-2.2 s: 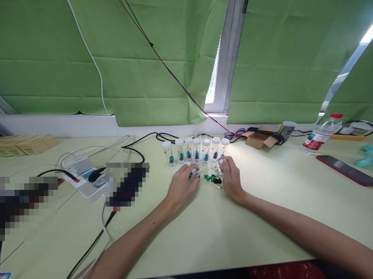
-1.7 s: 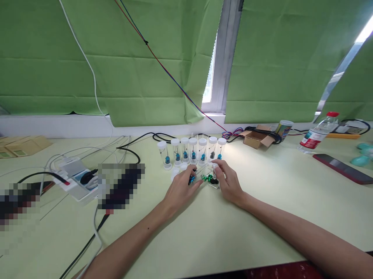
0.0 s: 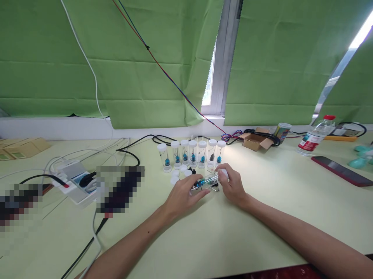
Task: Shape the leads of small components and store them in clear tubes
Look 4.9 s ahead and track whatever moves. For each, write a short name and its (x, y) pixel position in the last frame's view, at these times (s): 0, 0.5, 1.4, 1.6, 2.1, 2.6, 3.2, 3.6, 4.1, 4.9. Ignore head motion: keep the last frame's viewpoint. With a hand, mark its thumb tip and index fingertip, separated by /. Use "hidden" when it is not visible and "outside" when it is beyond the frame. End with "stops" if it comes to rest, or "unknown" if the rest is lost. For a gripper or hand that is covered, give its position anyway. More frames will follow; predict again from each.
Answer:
clear tube with white cap: (214, 178) (211, 178) (211, 179) (210, 179) (211, 182) (213, 184) (214, 186) (214, 187) (215, 184) (223, 174)
blue component with metal leads: (199, 184) (198, 184) (197, 184) (198, 185) (199, 187) (202, 191) (204, 193) (205, 194) (206, 192) (216, 179)
left hand: (208, 191)/(204, 180) (205, 188)/(200, 179) (204, 189)/(199, 182) (204, 189)/(199, 182) (206, 191)/(202, 185) (210, 194)/(205, 188) (213, 193)/(208, 194) (214, 192)/(209, 195) (207, 178)/(208, 190) (204, 183)/(203, 174)
right hand: (220, 171)/(217, 173) (214, 171)/(214, 174) (207, 180)/(211, 176) (207, 180)/(211, 176) (209, 177)/(213, 177) (212, 175)/(216, 181) (216, 175)/(220, 183) (219, 175)/(222, 185) (213, 179)/(217, 172) (221, 171)/(227, 160)

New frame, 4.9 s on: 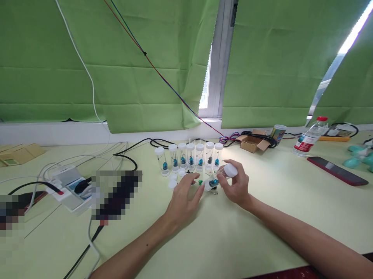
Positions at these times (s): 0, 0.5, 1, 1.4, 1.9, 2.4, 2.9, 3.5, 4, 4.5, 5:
clear tube with white cap: (220, 177) (231, 158) (226, 157) (227, 157) (223, 159) stops
blue component with metal leads: (214, 183) (228, 163) stops
left hand: (202, 186)/(201, 178) (200, 186)/(202, 184) (199, 187)/(202, 186) (199, 187)/(202, 186) (185, 176)/(186, 171) (146, 183)/(147, 175) (176, 178)/(174, 186) (194, 187)/(189, 199) (196, 188)/(190, 202) stops
right hand: (219, 174)/(224, 163) (228, 154)/(234, 152) (222, 158)/(227, 155) (222, 161)/(225, 156) (234, 153)/(241, 149) (214, 172)/(214, 176) (212, 174)/(211, 178) (203, 135)/(201, 137) (203, 146)/(197, 142) (205, 144)/(191, 139) (191, 143)/(191, 142)

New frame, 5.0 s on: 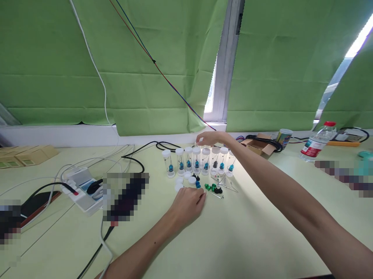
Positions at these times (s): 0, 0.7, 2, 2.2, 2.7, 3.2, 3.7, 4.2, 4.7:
bunch of empty clear tubes: (199, 144) (201, 146) (202, 147) (202, 147) (202, 146) (201, 144) (202, 131) (177, 158) (157, 186)
left hand: (204, 194)/(195, 203) (204, 194)/(196, 204) (205, 195)/(197, 204) (205, 195)/(197, 205) (205, 195)/(197, 205) (205, 195)/(196, 204) (202, 192)/(194, 201) (210, 198)/(201, 209) (214, 206)/(205, 216)
right hand: (198, 147)/(197, 146) (197, 150)/(200, 149) (195, 152)/(199, 150) (196, 152)/(199, 150) (198, 151)/(200, 149) (199, 141)/(202, 141) (205, 121)/(208, 121) (181, 144)/(186, 144) (156, 176)/(159, 173)

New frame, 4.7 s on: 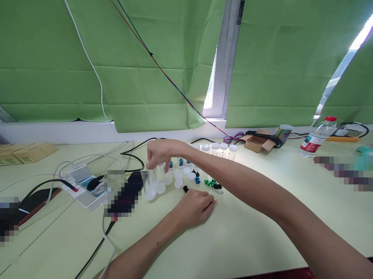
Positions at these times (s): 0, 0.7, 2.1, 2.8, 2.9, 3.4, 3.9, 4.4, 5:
bunch of empty clear tubes: (156, 182) (169, 181) stops
left hand: (214, 201)/(204, 210) (214, 202)/(204, 211) (209, 192)/(203, 204) (199, 186)/(200, 184) (199, 187)/(201, 184) (201, 188)/(205, 183) (202, 190)/(206, 186) (203, 190)/(207, 189) (209, 189)/(207, 186)
right hand: (155, 172)/(158, 169) (166, 171)/(170, 170) (212, 174)/(207, 175) (217, 177)/(215, 180) (217, 178)/(215, 180) (210, 186)/(205, 179) (210, 186)/(206, 186) (210, 186)/(206, 186) (209, 185)/(208, 184)

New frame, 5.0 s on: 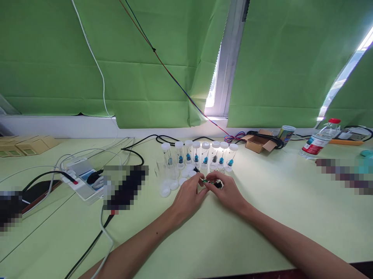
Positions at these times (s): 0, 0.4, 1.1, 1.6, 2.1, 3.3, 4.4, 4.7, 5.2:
thin metal pin: hidden hidden hidden hidden hidden (218, 173) (216, 170) (211, 173) (209, 179)
left hand: (207, 187)/(205, 183) (205, 187)/(207, 182) (201, 190)/(204, 191) (203, 190)/(207, 186) (204, 190)/(207, 185) (204, 190)/(208, 187) (205, 188)/(205, 185) (205, 182)/(206, 176) (204, 183)/(207, 186)
right hand: (207, 183)/(207, 182) (211, 178)/(209, 179) (222, 172)/(220, 174) (220, 176)/(220, 179) (221, 176)/(222, 179) (222, 173)/(223, 178) (219, 169)/(219, 174) (217, 172)/(216, 177) (214, 171)/(216, 175)

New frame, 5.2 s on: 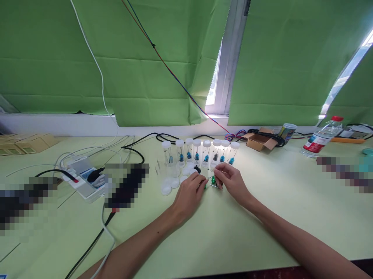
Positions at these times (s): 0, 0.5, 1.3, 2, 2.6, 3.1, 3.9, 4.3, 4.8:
small green component: (205, 187) (204, 186) (203, 184) (204, 185) (201, 177) (202, 179) (205, 181) stops

